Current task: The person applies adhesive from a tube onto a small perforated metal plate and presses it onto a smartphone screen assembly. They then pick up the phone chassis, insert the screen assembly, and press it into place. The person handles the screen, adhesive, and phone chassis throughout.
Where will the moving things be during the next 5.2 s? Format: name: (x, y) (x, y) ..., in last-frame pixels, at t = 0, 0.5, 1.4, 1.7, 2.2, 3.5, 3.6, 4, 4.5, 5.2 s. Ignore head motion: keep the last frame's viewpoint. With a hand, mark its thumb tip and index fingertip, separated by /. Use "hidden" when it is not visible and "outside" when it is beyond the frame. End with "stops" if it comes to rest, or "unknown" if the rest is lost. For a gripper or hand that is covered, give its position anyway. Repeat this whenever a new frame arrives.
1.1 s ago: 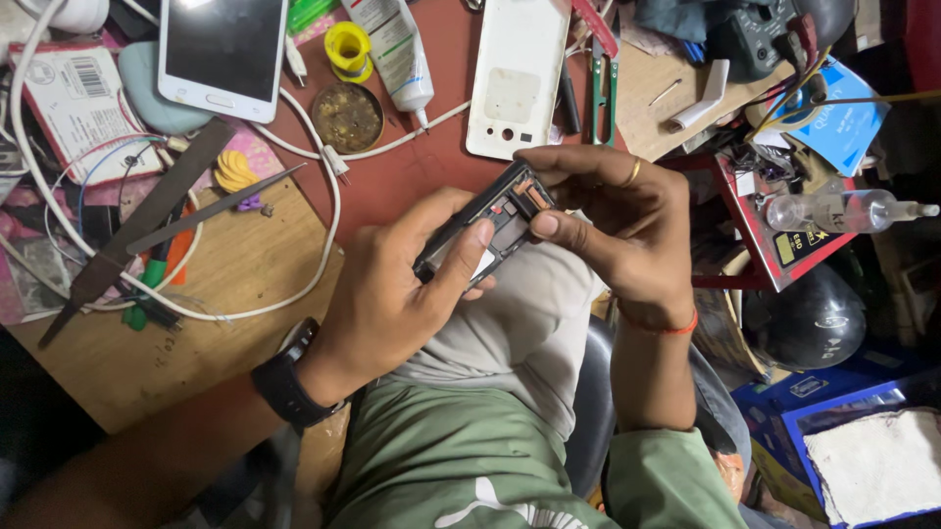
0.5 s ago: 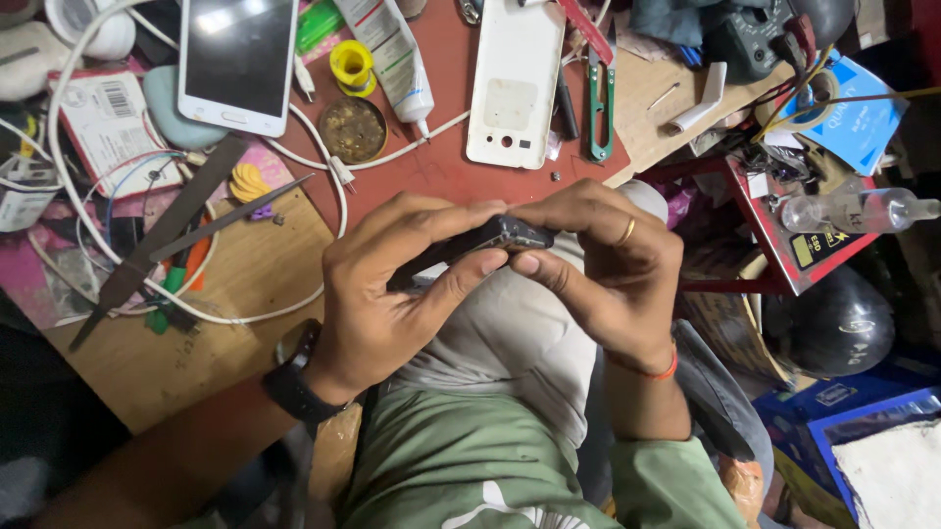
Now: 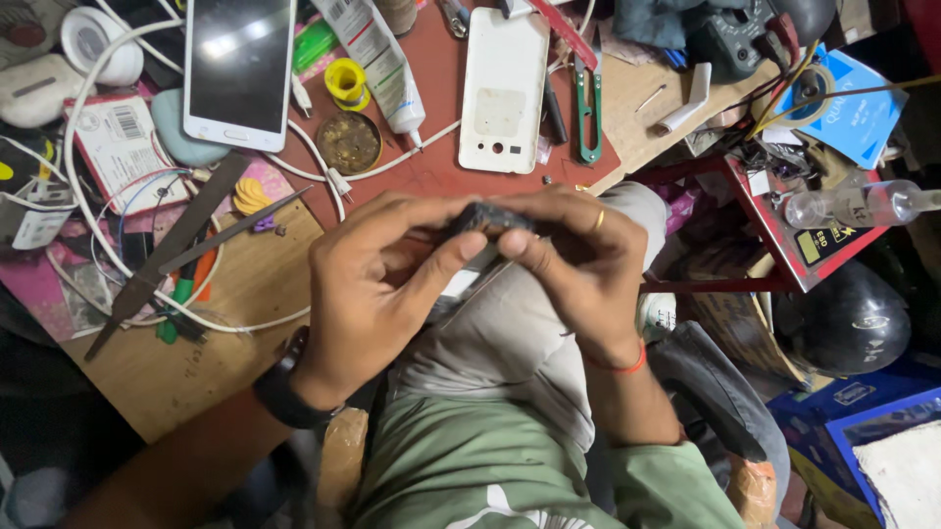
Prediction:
white phone battery: hidden hidden hidden hidden outside outside outside outside (531, 78) (536, 270)
left hand: (467, 241)/(461, 209) (474, 255)/(479, 211) (467, 259)/(462, 231) (466, 248)/(460, 216) (477, 258)/(488, 235) (474, 250)/(498, 236) (431, 220)/(460, 214) (421, 229)/(466, 168) (474, 305)/(473, 154) (476, 329)/(492, 177)
right hand: (501, 238)/(505, 205) (536, 222)/(528, 199) (541, 261)/(537, 242) (553, 249)/(548, 230) (568, 289)/(569, 265) (555, 326)/(555, 292) (594, 236)/(590, 215) outside outside (582, 240)/(580, 215)

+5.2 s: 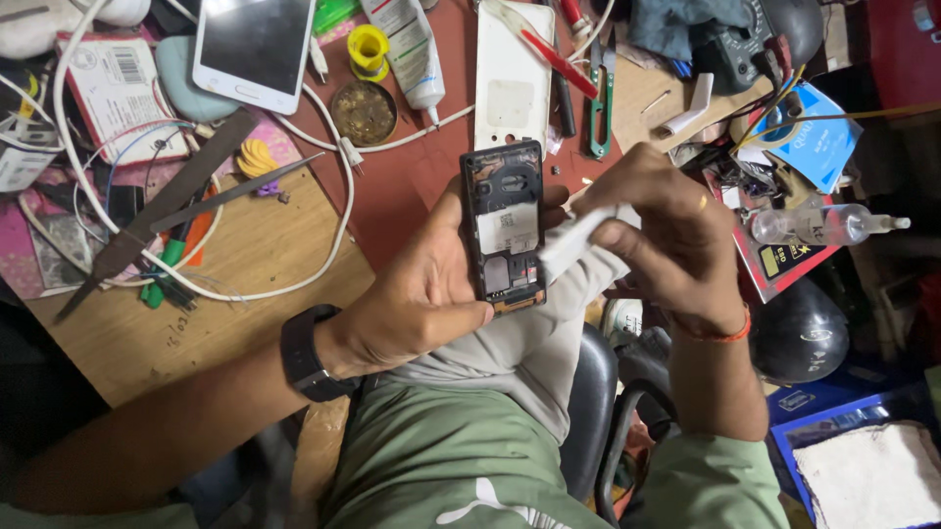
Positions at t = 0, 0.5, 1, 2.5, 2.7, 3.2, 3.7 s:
white phone battery: (576, 242) (555, 219) (504, 246) (513, 230) (511, 227) (502, 232) (527, 242)
left hand: (493, 306)/(515, 158) (501, 320)/(525, 168) (494, 326)/(522, 173) (492, 320)/(500, 171) (488, 315)/(493, 169) (492, 306)/(502, 158) (510, 263)/(528, 191)
right hand: (598, 226)/(598, 202) (581, 204)/(580, 152) (529, 244)/(526, 194) (510, 268)/(519, 194) (507, 271)/(513, 196) (503, 258)/(492, 213) (502, 307)/(561, 240)

